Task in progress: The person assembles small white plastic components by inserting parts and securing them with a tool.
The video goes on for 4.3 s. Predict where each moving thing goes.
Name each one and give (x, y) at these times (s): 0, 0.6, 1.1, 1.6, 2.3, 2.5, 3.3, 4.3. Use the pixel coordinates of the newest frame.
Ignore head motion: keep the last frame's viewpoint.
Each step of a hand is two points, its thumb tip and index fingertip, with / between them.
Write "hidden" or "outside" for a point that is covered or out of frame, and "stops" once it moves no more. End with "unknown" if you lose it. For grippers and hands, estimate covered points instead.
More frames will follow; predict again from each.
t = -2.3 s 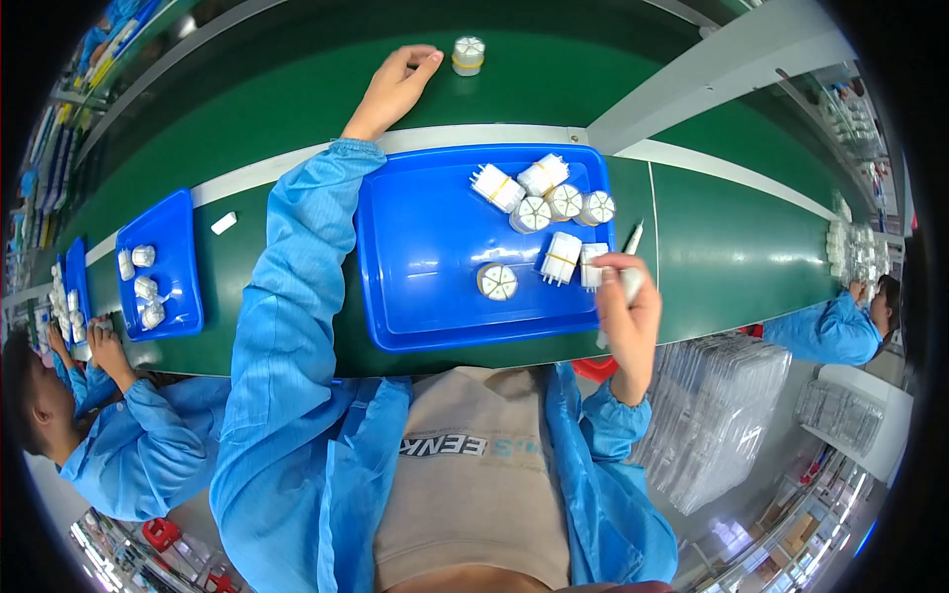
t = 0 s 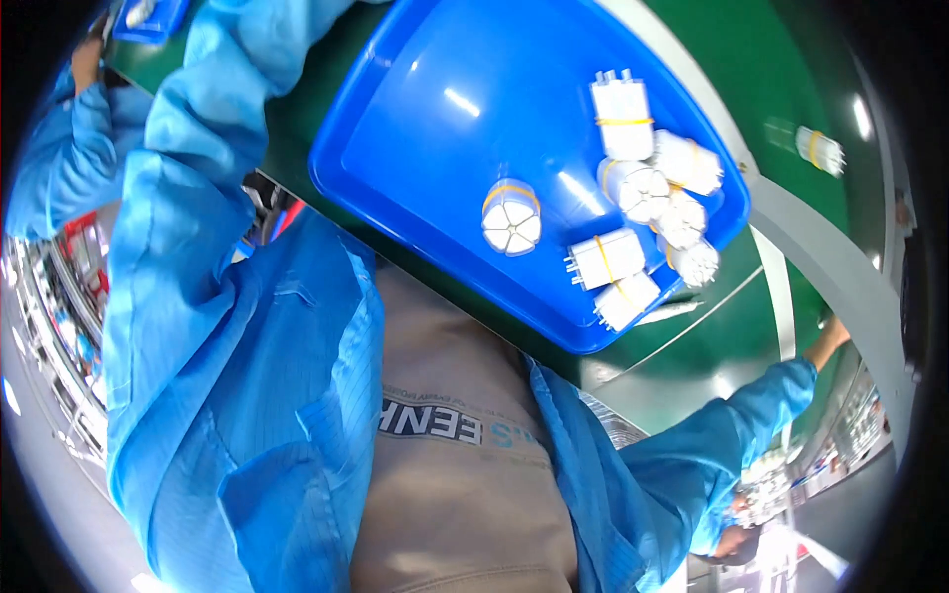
white handheld pressing tool: hidden (814, 382) (603, 435) (589, 345) (568, 335) (564, 333) (562, 341) (543, 341)
rubber-banded bundle of white plastic parts: (512, 216) (512, 216) (512, 216) (515, 248) (512, 252) (512, 252) (509, 252) (499, 253)
left hand: outside outside (476, 259)/(546, 218) (501, 248)/(552, 241) (509, 271)/(553, 240) (509, 268)/(551, 239) (488, 257)/(549, 251) (480, 257)/(553, 255)
right hand: (803, 201)/(814, 192) (818, 364)/(821, 361) (666, 512)/(631, 456) (643, 319)/(600, 331) (620, 297)/(576, 318) (614, 301)/(569, 318) (608, 310)/(564, 325) (559, 304)/(537, 308)

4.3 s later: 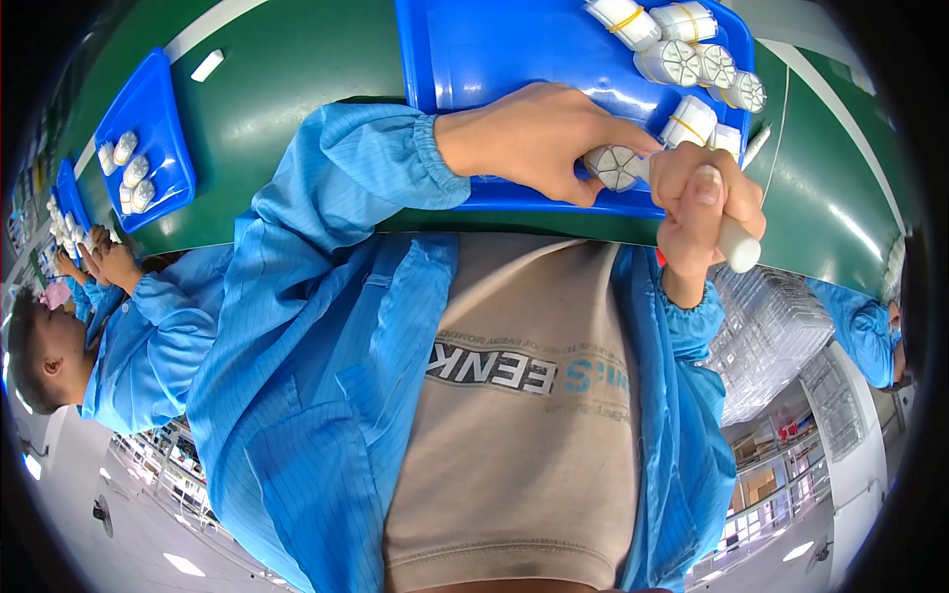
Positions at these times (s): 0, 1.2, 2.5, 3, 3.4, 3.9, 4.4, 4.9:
white handheld pressing tool: (697, 209) (699, 217) (748, 180) (697, 193) (675, 168) (709, 215) (699, 199) (705, 209)
rubber-banded bundle of white plastic parts: (690, 123) (690, 123) (690, 123) (643, 148) (616, 131) (616, 156) stops
left hand: (593, 189)/(647, 152) (608, 186)/(633, 154) outside unknown
right hand: (691, 165)/(674, 187) (715, 188)/(697, 217) (727, 157)/(742, 128) (674, 166)/(656, 109) (636, 135)/(634, 103) (752, 188)/(713, 211) (711, 151)/(690, 175) (719, 175)/(693, 197)

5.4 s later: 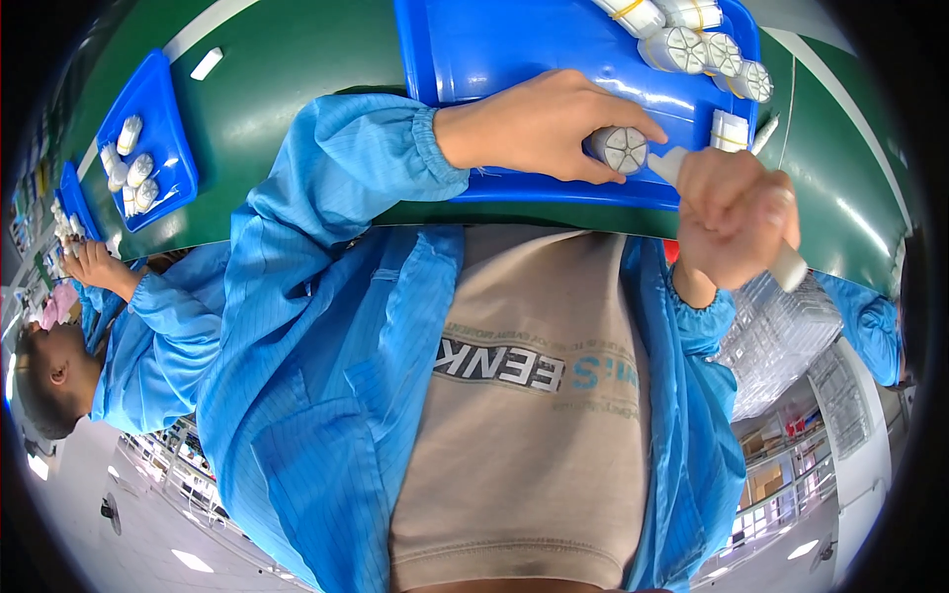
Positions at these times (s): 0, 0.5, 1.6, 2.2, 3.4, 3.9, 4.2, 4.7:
white handheld pressing tool: (727, 216) (706, 205) (700, 199) (702, 191) (672, 166) (754, 218) (728, 192) (722, 192)
rubber-banded bundle of white plastic parts: (728, 132) (728, 132) (728, 132) (728, 132) (634, 137) (631, 148) stops
left hand: (615, 170)/(663, 136) (602, 178)/(689, 111) (621, 170)/(701, 92) (598, 177)/(683, 97) unknown
right hand: (773, 202)/(729, 204) (717, 168)/(693, 190) (686, 145)/(675, 169) (686, 158)/(670, 151) (625, 161)/(657, 120) (814, 200)/(769, 222) (775, 158)/(738, 196) (743, 158)/(717, 190)

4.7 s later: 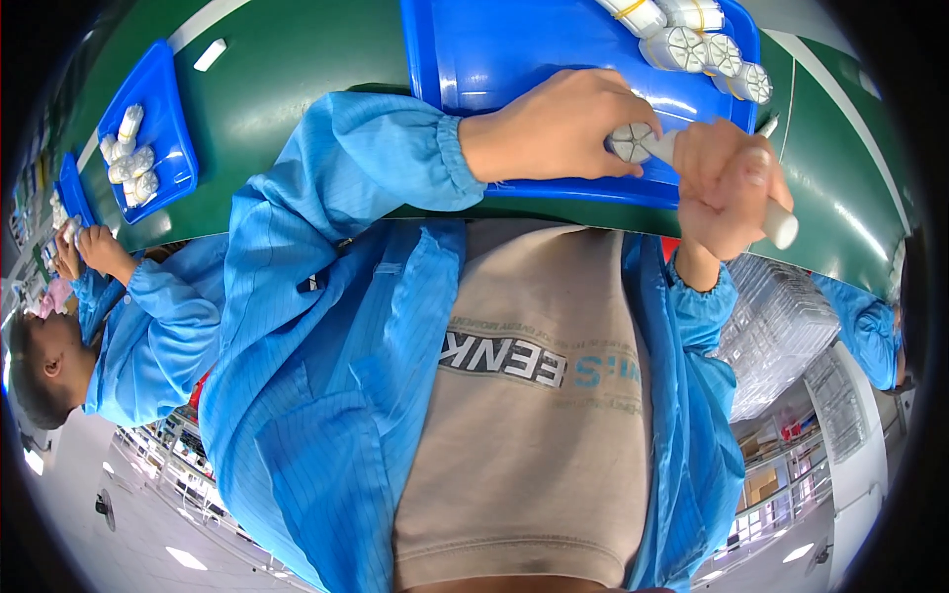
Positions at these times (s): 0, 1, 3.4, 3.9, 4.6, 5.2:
white handheld pressing tool: (719, 185) (718, 185) (685, 183) (698, 70) (656, 124) (649, 126)
rubber-banded bundle of white plastic parts: (629, 142) (616, 145) (603, 151) hidden hidden hidden
rubber-banded bundle of white plastic parts: (672, 49) (672, 49) (672, 49) (666, 45) (625, 107) (617, 106)
left hand: (628, 160)/(655, 123) (597, 169)/(678, 102) (597, 170)/(672, 86) unknown
right hand: (740, 151)/(714, 184) (746, 171)/(707, 186) (646, 168)/(663, 173) (673, 49)/(695, 27) (613, 132)/(631, 83) (596, 133)/(613, 76)

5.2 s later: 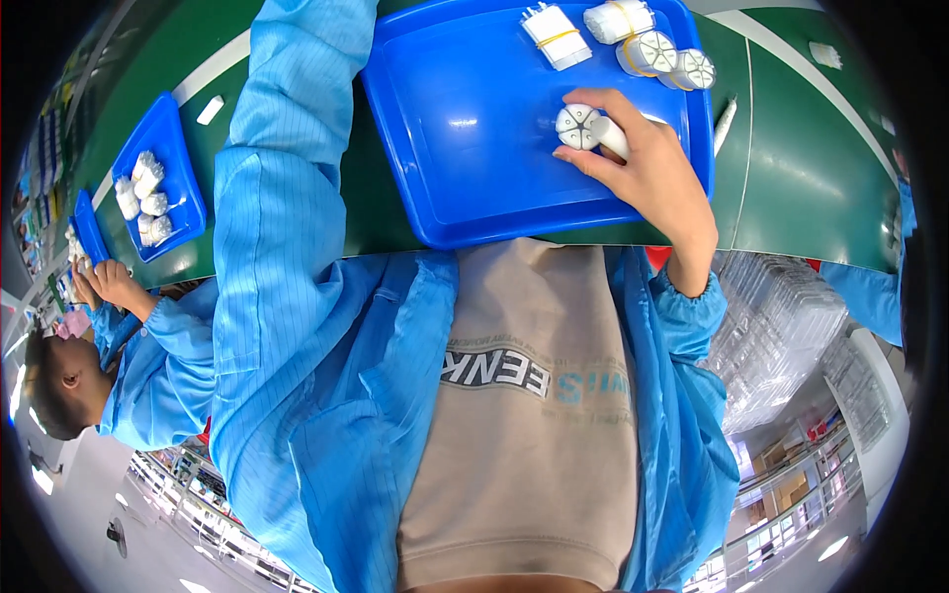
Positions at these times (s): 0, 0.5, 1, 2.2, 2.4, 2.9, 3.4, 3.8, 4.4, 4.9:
white handheld pressing tool: (612, 139) (745, 176) (696, 164) (700, 174) (691, 175) (695, 174) (696, 173) (675, 180) (677, 189) (667, 175)
rubber-banded bundle of white plastic parts: (578, 126) (593, 129) (605, 143) (605, 151) (612, 158) (607, 158) (602, 159) (603, 161) (592, 163) (590, 158)
left hand: outside (547, 5)/outside (602, 164)/(620, 123) (609, 181)/(621, 131) (606, 182)/(639, 130) (590, 175)/(647, 125) (605, 173)/(656, 100) (595, 185)/(648, 79) (584, 190)/(646, 84) (597, 191)/(650, 87)
right hand: (565, 155)/(573, 98) (829, 164)/(778, 176) (723, 132)/(698, 161) (727, 144)/(707, 174) (701, 138)/(683, 163) (709, 137)/(705, 182) (711, 140)/(698, 172) (639, 145)/(637, 152) (661, 171)/(644, 169) (646, 149)/(634, 157)

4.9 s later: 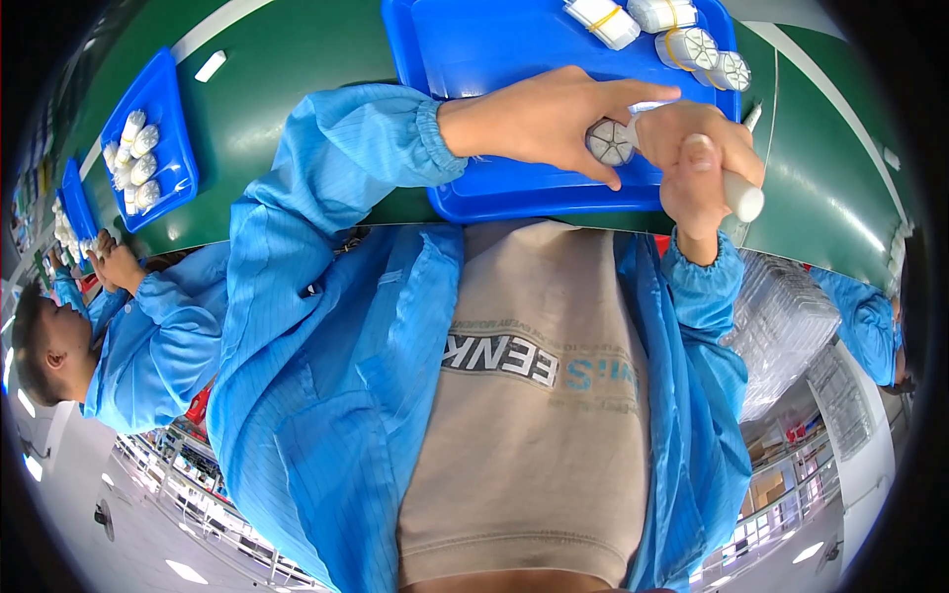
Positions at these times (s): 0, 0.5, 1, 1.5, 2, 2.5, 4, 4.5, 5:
white handheld pressing tool: (695, 168) (696, 160) (697, 157) (702, 163) (698, 198) (691, 186) (763, 184) (720, 173) (744, 184)
rubber-banded bundle of white plastic parts: (687, 49) (687, 49) (687, 49) (687, 49) (687, 49) (687, 49) (625, 122) (632, 135) (626, 135)
left hand: (613, 175)/(681, 79) (594, 178)/(663, 84) (612, 182)/(670, 82) (606, 179)/(669, 89) (617, 196)/(683, 117) (613, 194)/(680, 120) (621, 150)/(637, 99) (633, 154)/(634, 113) (624, 160)/(647, 119)
right hand: (678, 138)/(662, 145) (671, 150)/(652, 143) (674, 142)/(650, 131) (722, 151)/(702, 171) (714, 166)/(692, 182) (675, 157)/(663, 167) (816, 154)/(780, 181) (714, 109)/(700, 148) (779, 148)/(751, 184)

